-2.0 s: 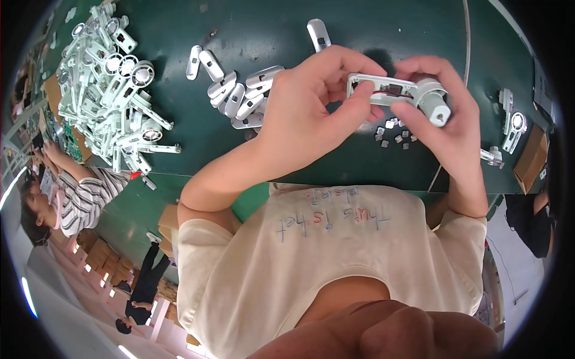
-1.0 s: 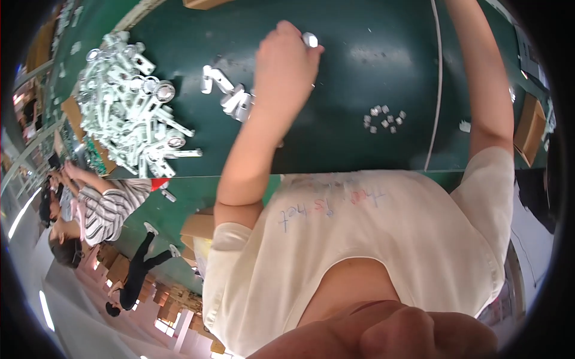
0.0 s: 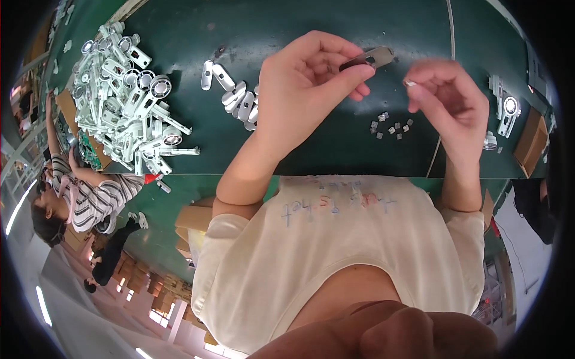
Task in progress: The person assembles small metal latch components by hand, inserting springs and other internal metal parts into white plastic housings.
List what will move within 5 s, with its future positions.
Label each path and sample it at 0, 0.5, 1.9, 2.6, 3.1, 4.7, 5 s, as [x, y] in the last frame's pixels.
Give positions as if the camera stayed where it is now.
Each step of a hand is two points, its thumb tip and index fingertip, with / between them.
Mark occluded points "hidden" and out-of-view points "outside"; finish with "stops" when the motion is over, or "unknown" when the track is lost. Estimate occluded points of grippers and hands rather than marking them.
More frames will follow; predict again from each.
white plastic housing: hidden hidden [446, 3] [402, 76] [406, 81] hidden hidden
silver oval cover plate: [368, 60] [386, 81] [351, 50] hidden hidden hidden hidden
small square metal button: [411, 83] [390, 88] hidden hidden hidden hidden hidden
left hand: [367, 74]/[359, 53] [380, 98]/[377, 70] [351, 64]/[347, 31] [369, 92]/[374, 57] [378, 99]/[380, 59] [285, 79]/[281, 67] [297, 61]/[296, 42]
right hand: [411, 94]/[413, 80] [395, 84]/[396, 63] [457, 7]/outside [401, 84]/[410, 51] [403, 91]/[414, 56] outside [392, 122]/[390, 111]

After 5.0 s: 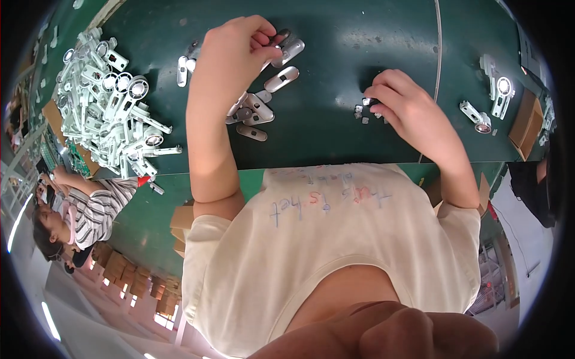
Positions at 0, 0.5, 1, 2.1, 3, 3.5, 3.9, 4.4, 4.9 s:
white plastic housing: hidden hidden hidden hidden [400, 49] [376, 51] [372, 59] [342, 18] hidden
silver oval cover plate: [279, 39] [321, 31] [339, 43] [322, 33] [339, 45] hidden hidden hidden hidden
left hand: [273, 50]/[270, 31] [322, 36]/[315, 7] [329, 45]/[325, 31] [323, 47]/[319, 22] [342, 63]/[341, 28] [341, 71]/[344, 33] [337, 59]/[339, 35] [315, 40]/[284, 16] [314, 66]/[296, 51]
right hand: [379, 106]/[375, 95] [391, 62]/[385, 56] [367, 50]/[365, 35] unknown

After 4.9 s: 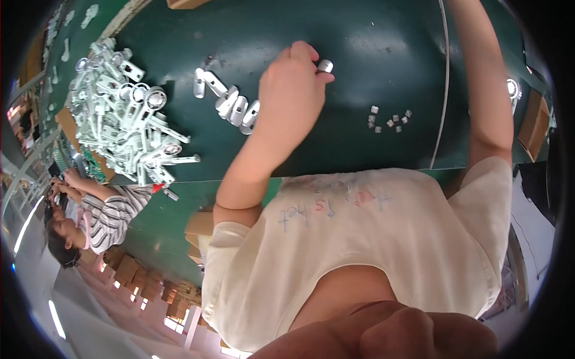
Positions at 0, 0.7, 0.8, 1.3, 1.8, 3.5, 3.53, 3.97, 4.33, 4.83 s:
white plastic housing: hidden hidden hidden hidden hidden [478, 42] [487, 45] [402, 77] [394, 80] [388, 80]
silver oval cover plate: [324, 66] [340, 50] [340, 52] [346, 60] [356, 72] [350, 76] [355, 78] hidden hidden hidden
small square metal button: hidden [383, 75] [393, 59] [375, 66] [369, 75] hidden hidden hidden hidden hidden
left hand: [327, 75]/[309, 60] [325, 51]/[326, 30] [325, 53]/[326, 31] [330, 56]/[334, 39] [349, 75]/[353, 57] [349, 90]/[350, 59] [352, 91]/[354, 60] [364, 86]/[366, 49] [363, 95]/[368, 57] [360, 79]/[361, 52]
right hand: outside [392, 85]/[387, 71] [396, 69]/[387, 48] [393, 79]/[386, 60] [388, 101]/[381, 81] [483, 64]/[488, 31] [489, 68]/[497, 35] [408, 94]/[411, 55] [398, 93]/[399, 58] [390, 90]/[394, 57]

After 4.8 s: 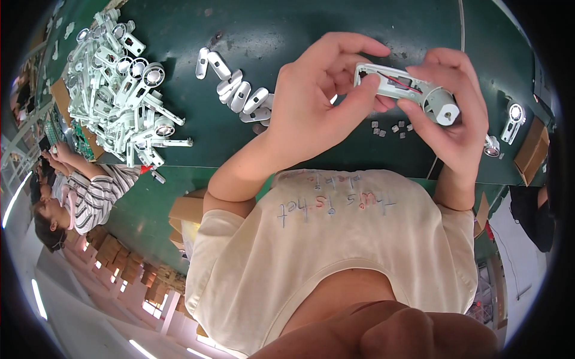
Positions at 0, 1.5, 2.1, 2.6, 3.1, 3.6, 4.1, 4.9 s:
white plastic housing: hidden hidden hidden hidden hidden hidden [508, 42] [408, 80]
silver oval cover plate: hidden [361, 53] [377, 66] [394, 74] [364, 51] [372, 54] [382, 63] hidden
left hand: [378, 83]/[383, 56] [351, 48]/[350, 37] [367, 65]/[361, 54] [384, 89]/[385, 58] [364, 65]/[360, 38] [366, 71]/[365, 38] [376, 77]/[375, 47] [378, 94]/[381, 57]
right hand: [405, 100]/[417, 67] [420, 73]/[421, 69] [402, 78]/[401, 57] [404, 79]/[402, 59] unknown

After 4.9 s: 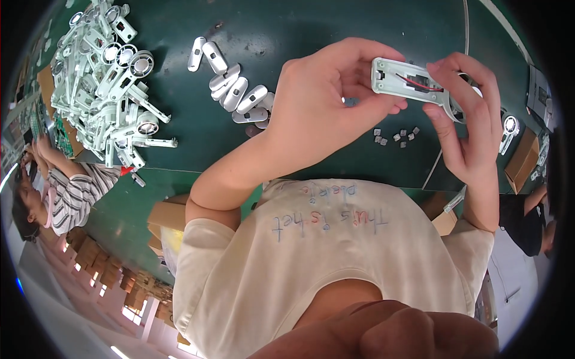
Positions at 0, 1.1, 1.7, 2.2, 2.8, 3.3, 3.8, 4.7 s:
white plastic housing: [422, 85] [415, 69] hidden hidden hidden hidden hidden hidden
white plastic housing: [455, 201] [455, 201] [455, 201] [475, 172] [504, 81] stops
silver oval cover plate: [353, 104] [353, 104] [326, 102] [337, 75] [399, 92] [394, 105] [387, 104] [384, 105]
left hand: [392, 97]/[396, 60] [372, 61]/[366, 40] [319, 117]/[315, 89] [331, 78]/[321, 72] [384, 97]/[386, 80] [372, 92]/[379, 89] [375, 102]/[382, 88] [379, 117]/[385, 87]
right hand: [428, 103]/[437, 72] [415, 84]/[418, 59] unknown

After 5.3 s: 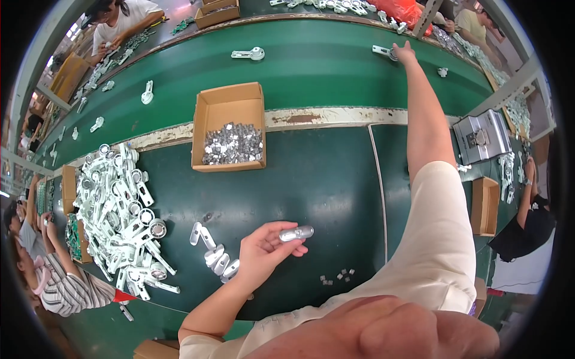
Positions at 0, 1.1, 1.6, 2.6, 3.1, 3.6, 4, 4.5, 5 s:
white plastic housing: [386, 53] [330, 257] [329, 257] [338, 256] hidden hidden hidden hidden hidden
silver oval cover plate: hidden hidden hidden hidden hidden hidden hidden [278, 236] [310, 248]
left hand: [295, 243]/[296, 225] [315, 268]/[317, 246] [319, 272]/[319, 251] [311, 260]/[312, 250] [244, 251]/[231, 240] [267, 251]/[266, 233] [295, 229]/[289, 216] [278, 219]/[280, 220] [298, 250]/[310, 245]
right hand: [386, 45]/[402, 41] [337, 263]/[337, 247] [339, 265]/[337, 245] [339, 260]/[341, 247] unknown

